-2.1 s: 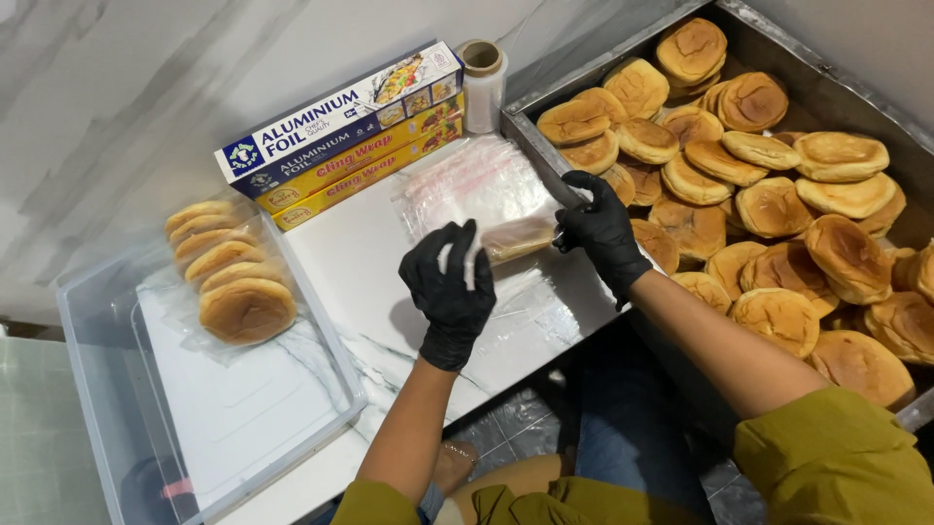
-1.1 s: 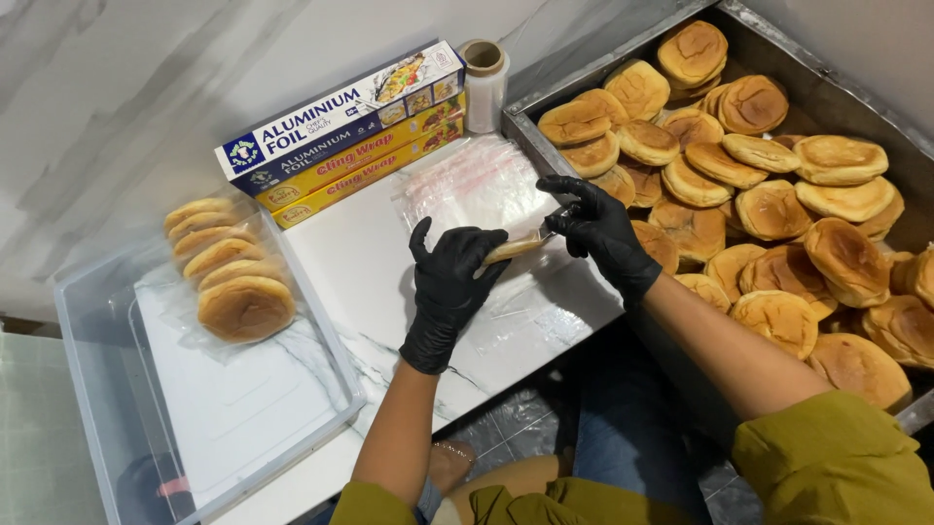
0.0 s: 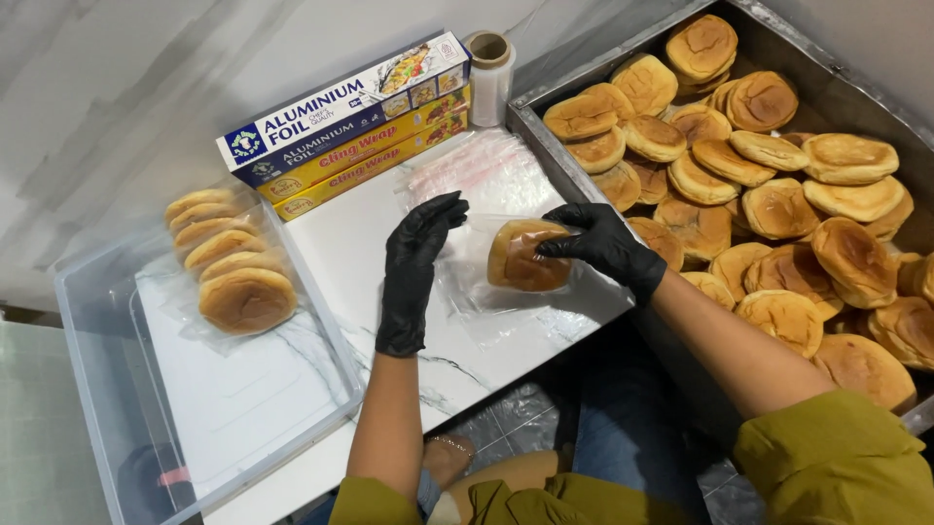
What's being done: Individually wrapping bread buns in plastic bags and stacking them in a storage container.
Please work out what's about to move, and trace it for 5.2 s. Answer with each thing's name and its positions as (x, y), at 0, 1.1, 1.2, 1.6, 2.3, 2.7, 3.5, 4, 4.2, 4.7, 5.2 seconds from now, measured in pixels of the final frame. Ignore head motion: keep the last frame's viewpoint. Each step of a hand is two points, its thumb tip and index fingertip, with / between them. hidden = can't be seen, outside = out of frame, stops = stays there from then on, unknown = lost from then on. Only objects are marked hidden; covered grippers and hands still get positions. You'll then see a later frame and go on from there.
left hand: (448, 220)/(452, 193) (481, 232)/(468, 200) (479, 232)/(473, 201) (468, 224)/(463, 211) (486, 238)/(488, 220) (464, 222)/(463, 216) (481, 232)/(479, 225) (463, 222)/(466, 216) (453, 214)/(463, 206) (475, 225)/(469, 213) (469, 224)/(470, 221)

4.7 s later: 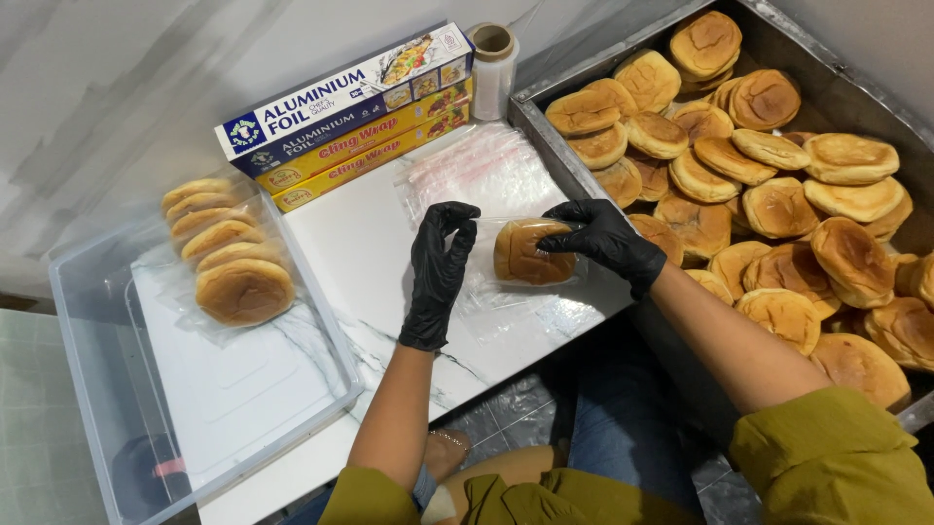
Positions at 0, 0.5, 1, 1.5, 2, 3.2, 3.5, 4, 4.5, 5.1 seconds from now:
bread bun in clear plastic bag: (534, 251) (532, 251) (533, 252) (532, 251) (532, 236) (492, 226) (495, 226) (484, 221) stops
left hand: (475, 218)/(470, 206) (469, 217)/(470, 214) (468, 226)/(476, 225) (412, 213)/(473, 192) (423, 236)/(498, 202) (475, 219)/(469, 202) (475, 219)/(469, 202) (464, 214)/(460, 198) stops
right hand: (532, 251)/(537, 215) (533, 249)/(537, 215) (531, 251)/(535, 214) (541, 244)/(541, 211) (533, 229)/(538, 199) (551, 202)/(556, 192) (542, 215)/(546, 207) (559, 201)/(558, 207) (529, 241)/(530, 233) (536, 233)/(536, 232)

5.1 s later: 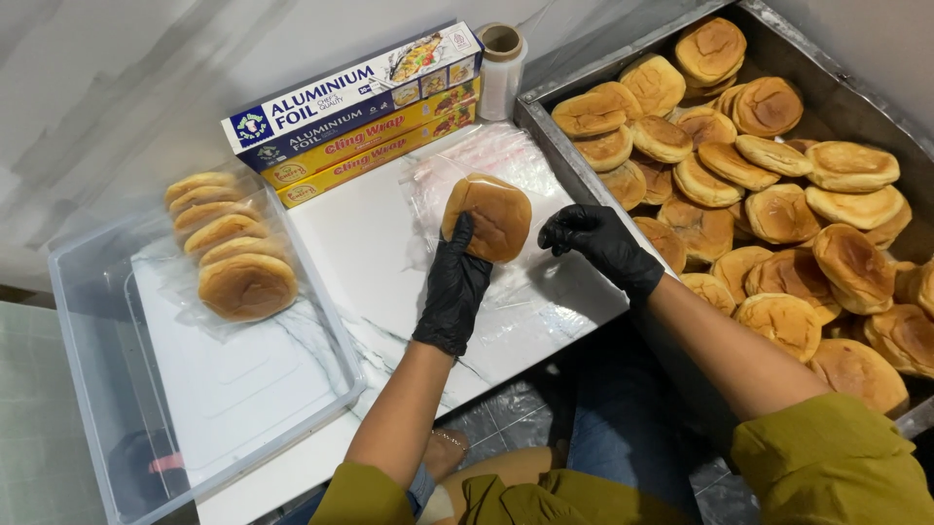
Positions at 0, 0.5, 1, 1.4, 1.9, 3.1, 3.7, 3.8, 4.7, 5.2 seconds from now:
bread bun in clear plastic bag: (487, 219) (528, 257) (537, 281) (543, 290) (545, 304) (535, 286) (535, 283) (534, 283) (519, 248) (526, 248)
left hand: (466, 212)/(460, 195) (525, 239)/(514, 209) (553, 268)/(552, 242) (557, 281)/(557, 254) (566, 298)/(568, 274) (544, 271)/(547, 253) (539, 265)/(545, 249) (545, 267)/(550, 248) (515, 225)/(511, 204) (501, 217)/(503, 200)
right hand: (541, 233)/(540, 232) (577, 188)/(570, 194) (550, 224)/(551, 216) (541, 227)/(544, 211) (535, 237)/(543, 242) (553, 225)/(566, 233) (556, 227)/(570, 229) (558, 229)/(564, 200) (516, 254)/(529, 218) (523, 258)/(527, 231)

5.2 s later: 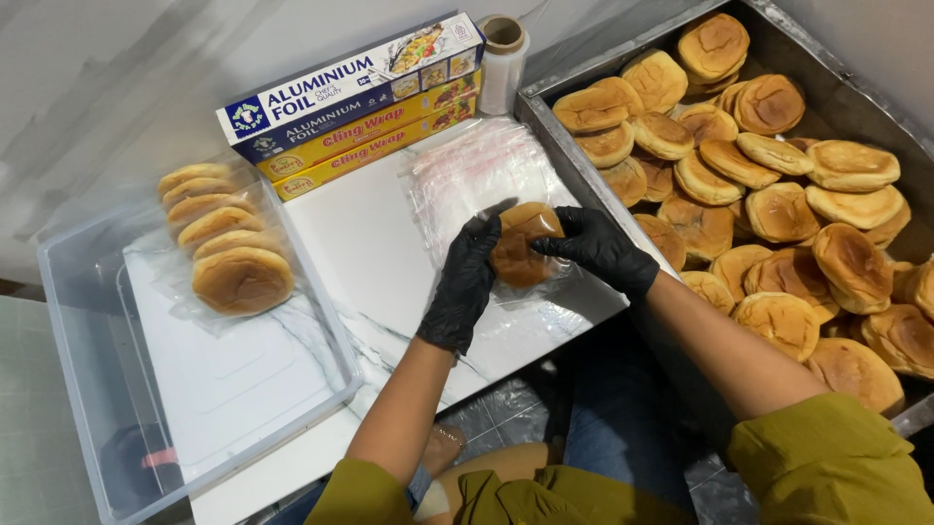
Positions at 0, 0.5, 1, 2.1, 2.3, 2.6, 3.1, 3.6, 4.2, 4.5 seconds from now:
bread bun in clear plastic bag: (527, 244) (524, 245) (526, 238) (522, 240) (530, 248) (540, 261) (537, 257) (530, 251) (527, 247) (532, 254)
left hand: (501, 212)/(504, 195) (468, 202)/(481, 191) (531, 226)/(528, 203) (528, 226)/(529, 200) (534, 240)/(538, 213) (540, 259)/(544, 233) (539, 250)/(544, 233) (534, 235)/(537, 216) (525, 239)/(528, 222) (537, 248)/(533, 228)
right hand: (524, 253)/(527, 226) (522, 251)/(528, 224) (523, 236)/(527, 221) (543, 213)/(548, 210) (565, 188)/(567, 173) (559, 198)/(572, 168) (556, 201)/(569, 166) (546, 220)/(558, 169) (555, 202)/(564, 179) (558, 198)/(552, 185)

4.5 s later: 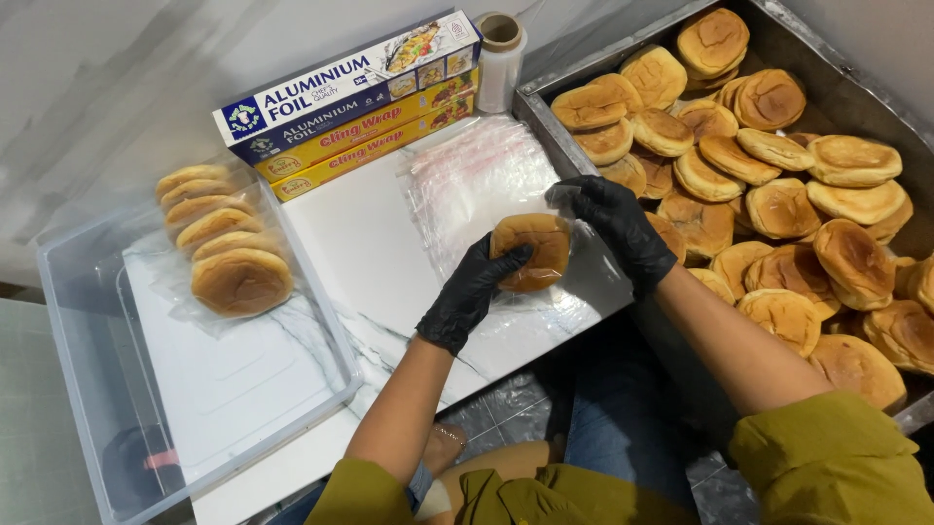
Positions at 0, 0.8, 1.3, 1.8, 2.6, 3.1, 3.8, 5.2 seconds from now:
bread bun in clear plastic bag: (530, 252) (534, 255) (520, 240) (495, 220) (475, 212) stops
left hand: (535, 246)/(532, 226) (536, 248)/(534, 228) (516, 234)/(518, 213) (491, 211)/(488, 196) (462, 207)/(460, 194) (468, 210)/(466, 197) (466, 208)/(464, 196) (475, 208)/(469, 196)
right hand: (555, 195)/(550, 183) (574, 184)/(564, 185) (551, 204)/(549, 198) (541, 249)/(546, 231) (538, 235)/(535, 182) (542, 219)/(536, 229) (528, 234)/(520, 227) (525, 242)/(527, 249)

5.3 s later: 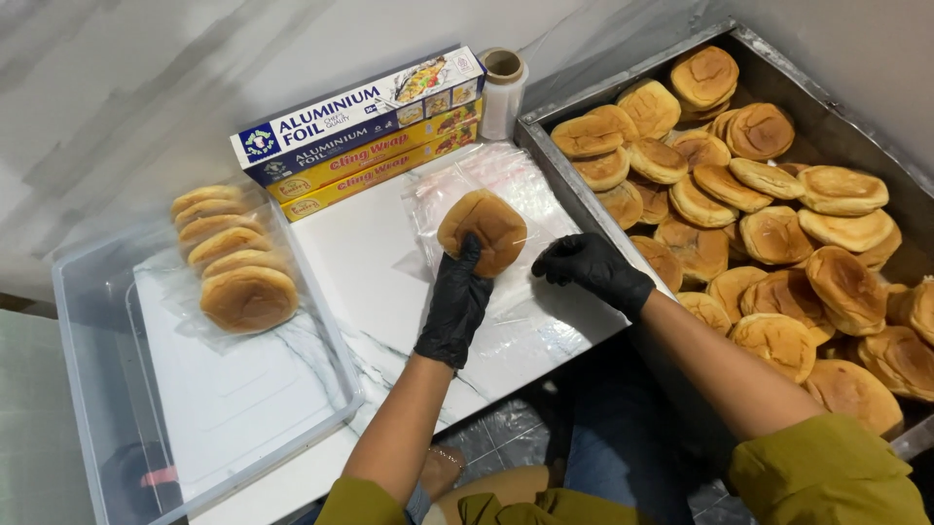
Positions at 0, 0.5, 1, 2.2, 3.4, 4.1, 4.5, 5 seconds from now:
bread bun in clear plastic bag: (483, 233) (511, 246) (523, 258) (526, 273) (507, 242) (521, 244) (530, 240) (529, 248)
left hand: (479, 230)/(472, 219) (503, 245)/(499, 219) (489, 235)/(495, 215) (465, 223)/(464, 212) (497, 242)/(498, 217) (528, 238)/(519, 213) (471, 229)/(464, 214) (529, 273)/(532, 224)
right hand: (533, 263)/(536, 268) (517, 258)/(523, 236) (515, 268)/(524, 257) (531, 279)/(532, 264) (540, 231)/(544, 218) (526, 249)/(534, 218) (540, 243)/(552, 208) (538, 265)/(539, 230)

